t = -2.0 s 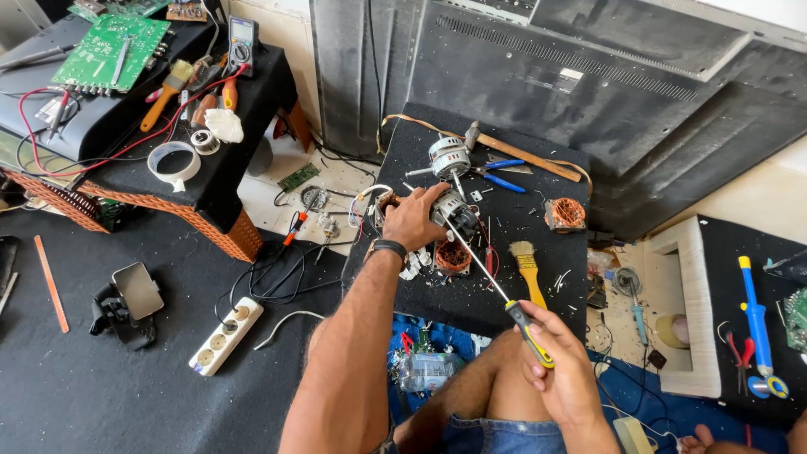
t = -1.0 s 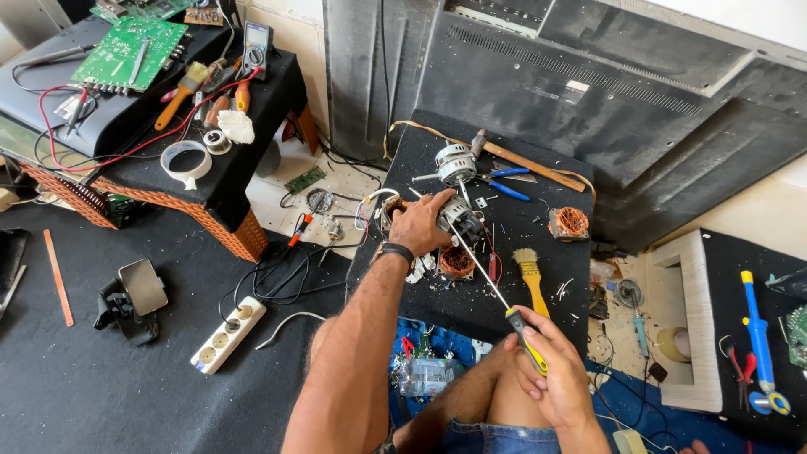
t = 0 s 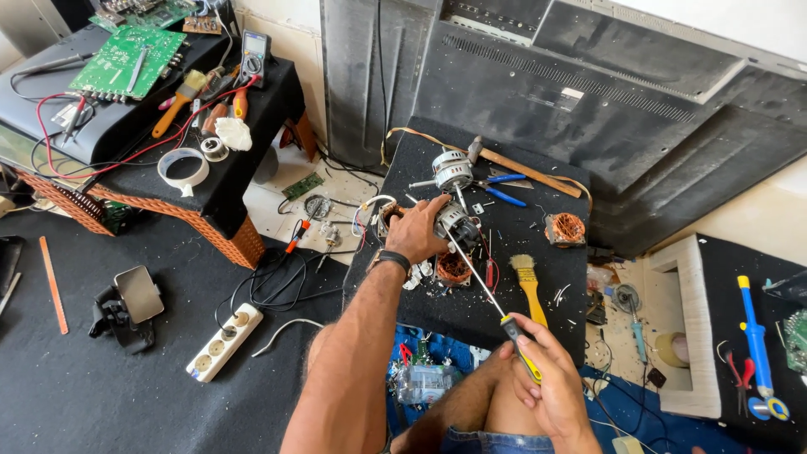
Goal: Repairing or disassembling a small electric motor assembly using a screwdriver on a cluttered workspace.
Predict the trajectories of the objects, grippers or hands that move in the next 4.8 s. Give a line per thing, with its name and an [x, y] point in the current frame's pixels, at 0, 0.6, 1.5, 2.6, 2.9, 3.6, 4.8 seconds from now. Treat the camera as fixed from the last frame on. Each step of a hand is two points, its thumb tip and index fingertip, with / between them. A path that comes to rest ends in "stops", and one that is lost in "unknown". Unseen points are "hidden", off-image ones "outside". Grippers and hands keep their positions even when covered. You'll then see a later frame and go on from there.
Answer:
left hand: [450, 248]/[449, 196] [444, 241]/[432, 207] [441, 237]/[439, 203] stops

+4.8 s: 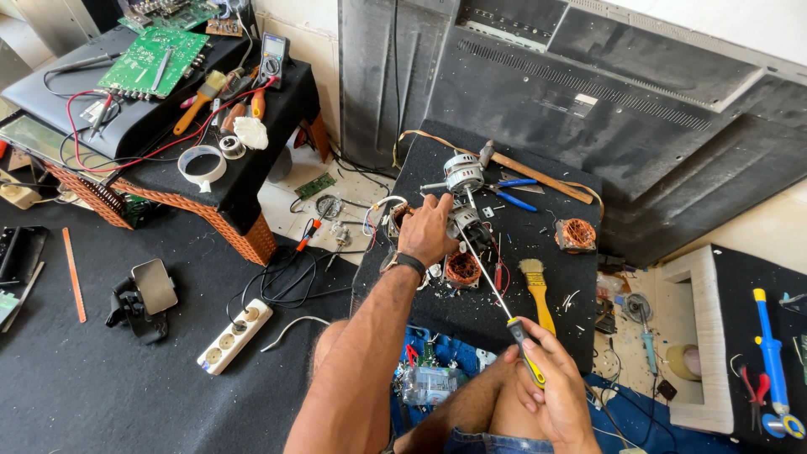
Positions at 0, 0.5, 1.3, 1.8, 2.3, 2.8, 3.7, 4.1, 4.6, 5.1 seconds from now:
long screwdriver with yellow and black handle: [507, 311] [507, 312] [510, 310] [507, 306] [506, 304] [508, 303] [492, 314] stops
left hand: [454, 242]/[450, 204] [454, 243]/[448, 206] [441, 234]/[446, 208] [435, 231]/[444, 209] stops
right hand: [530, 344]/[517, 320] [531, 344]/[517, 320] [536, 339]/[518, 317] [527, 338]/[517, 310] [522, 340]/[519, 307] [528, 330]/[518, 305] [508, 348]/[498, 326] [508, 351]/[499, 327] [501, 349]/[492, 325] [509, 345]/[496, 321]

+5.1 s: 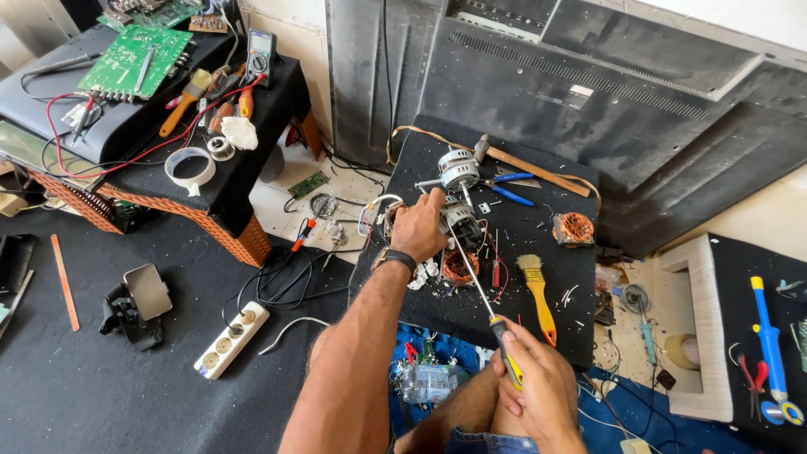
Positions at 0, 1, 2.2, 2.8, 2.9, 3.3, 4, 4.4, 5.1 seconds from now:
right hand: [508, 340]/[495, 316] [509, 341]/[492, 319] [504, 342]/[489, 320] [504, 343]/[489, 320] [504, 343]/[488, 320] [503, 342]/[489, 320] [511, 355]/[506, 335] [523, 343]/[516, 324] [510, 351]/[513, 328]

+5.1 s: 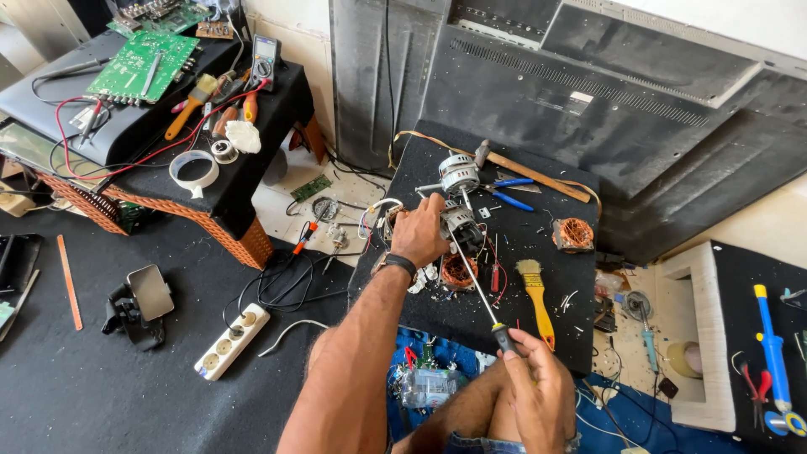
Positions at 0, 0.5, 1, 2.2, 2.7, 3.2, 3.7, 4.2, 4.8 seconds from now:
long screwdriver with yellow and black handle: [492, 315] [486, 318] [495, 307] [500, 293] [495, 289] [503, 307] stops
left hand: [437, 241]/[442, 204] [438, 241]/[442, 203] [427, 233]/[438, 210] [425, 231]/[438, 214] [427, 229]/[437, 216] [427, 235]/[441, 211] stops
right hand: [509, 357]/[512, 334] [499, 358]/[503, 330] [509, 345]/[512, 315] [522, 327]/[516, 295] [512, 318]/[501, 285] [524, 338]/[518, 309] [524, 337]/[509, 309] [518, 336]/[504, 310] [517, 335]/[505, 308]

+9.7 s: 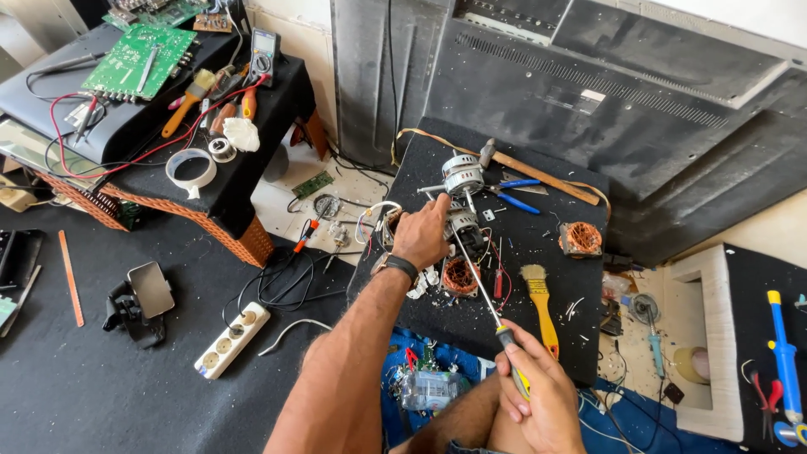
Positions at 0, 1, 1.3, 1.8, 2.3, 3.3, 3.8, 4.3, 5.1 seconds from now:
right hand: [513, 351]/[500, 324] [517, 348]/[501, 318] [519, 347]/[502, 320] [512, 353]/[500, 324] [501, 357]/[492, 328] [503, 356]/[493, 325] [497, 358]/[489, 328] [500, 356]/[490, 326] [514, 350]/[500, 322]

